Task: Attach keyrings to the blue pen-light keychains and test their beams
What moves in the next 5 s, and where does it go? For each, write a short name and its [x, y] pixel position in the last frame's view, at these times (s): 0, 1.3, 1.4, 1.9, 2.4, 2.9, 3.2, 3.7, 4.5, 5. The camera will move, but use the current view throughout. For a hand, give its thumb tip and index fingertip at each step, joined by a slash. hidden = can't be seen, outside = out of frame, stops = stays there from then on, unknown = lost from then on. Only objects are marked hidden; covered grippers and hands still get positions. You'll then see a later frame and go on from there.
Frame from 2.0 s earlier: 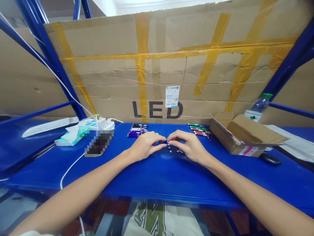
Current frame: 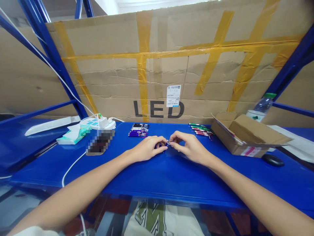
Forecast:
left hand: [167, 148]/[168, 145] [167, 148]/[168, 145] [167, 149]/[168, 144] [168, 149]/[168, 145] [168, 148]/[169, 145] [168, 149]/[169, 146] [169, 150]/[169, 147] [168, 149]/[168, 146] [166, 139]/[169, 147] [170, 138]/[164, 150]
right hand: [171, 143]/[172, 144] [182, 151]/[179, 152] [183, 152]/[179, 152] [178, 151]/[177, 150] [176, 152]/[178, 153] [172, 143]/[174, 144] [171, 143]/[170, 146] [176, 135]/[175, 138] [171, 140]/[172, 141] [172, 143]/[169, 144]

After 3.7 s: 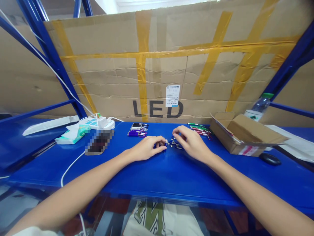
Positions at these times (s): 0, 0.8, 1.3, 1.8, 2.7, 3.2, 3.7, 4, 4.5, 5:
blue pen-light keychain: [164, 142] [163, 141] [163, 144] [163, 141] [160, 138] [159, 140] [158, 138] [159, 139] [164, 139] [165, 138]
left hand: [167, 148]/[168, 145] [165, 139]/[168, 146] [169, 138]/[164, 150] [167, 143]/[167, 145] [165, 141]/[165, 139] [167, 140]/[166, 141] [167, 137]/[162, 142] [168, 138]/[164, 143] [167, 139]/[169, 145] [167, 140]/[167, 146]
right hand: [175, 134]/[174, 138] [170, 139]/[171, 141] [171, 142]/[168, 144] [167, 142]/[170, 144] [174, 150]/[178, 149] [169, 142]/[172, 142] [169, 144]/[167, 142] [169, 144]/[167, 144] [170, 141]/[167, 144] [171, 140]/[165, 142]

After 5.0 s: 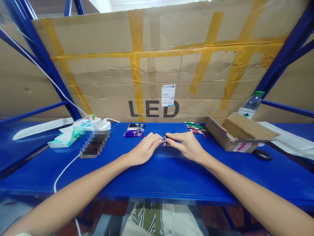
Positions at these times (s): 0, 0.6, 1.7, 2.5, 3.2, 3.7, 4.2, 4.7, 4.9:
blue pen-light keychain: [161, 138] [160, 151] [163, 158] stops
left hand: [162, 140]/[164, 146] [166, 153]/[165, 150] [161, 146]/[161, 144] [162, 147]/[162, 145] [160, 144]/[160, 142] stops
right hand: [167, 140]/[161, 142] [174, 132]/[175, 138] [169, 147]/[170, 148] [165, 144]/[165, 146] [168, 147]/[166, 149] [167, 145]/[167, 147] [166, 144]/[164, 147] [169, 147]/[166, 150] [170, 147]/[170, 149]

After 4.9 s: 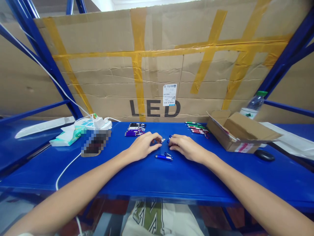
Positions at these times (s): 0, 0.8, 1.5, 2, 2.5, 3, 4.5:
left hand: [161, 145]/[161, 142] [164, 147]/[164, 145] [161, 144]/[162, 141] [163, 143]/[164, 140] [164, 134]/[162, 146] [167, 138]/[163, 143] [164, 139]/[163, 141]
right hand: [171, 146]/[171, 149] [167, 141]/[167, 144] [173, 139]/[168, 139] [170, 136]/[170, 139] [169, 137]/[170, 138] [170, 138]/[169, 141] [167, 139]/[168, 141]

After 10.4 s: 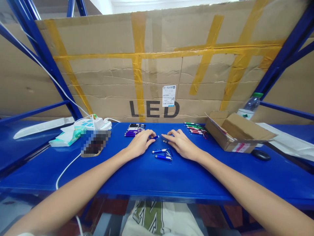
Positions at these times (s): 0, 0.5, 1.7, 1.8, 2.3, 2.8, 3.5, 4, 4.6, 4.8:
left hand: [155, 140]/[155, 138] [158, 141]/[159, 139] [161, 144]/[163, 141] [162, 145]/[163, 141] [160, 140]/[162, 138] [159, 141]/[160, 139] [163, 145]/[163, 142] [161, 140]/[162, 138] stops
right hand: [169, 141]/[161, 138] [171, 142]/[165, 140] [166, 140]/[166, 142] [166, 140]/[166, 143] [170, 137]/[165, 136] [169, 145]/[164, 144] [168, 141]/[165, 142] [171, 143]/[169, 145] [175, 147]/[177, 151] [176, 146]/[178, 150]

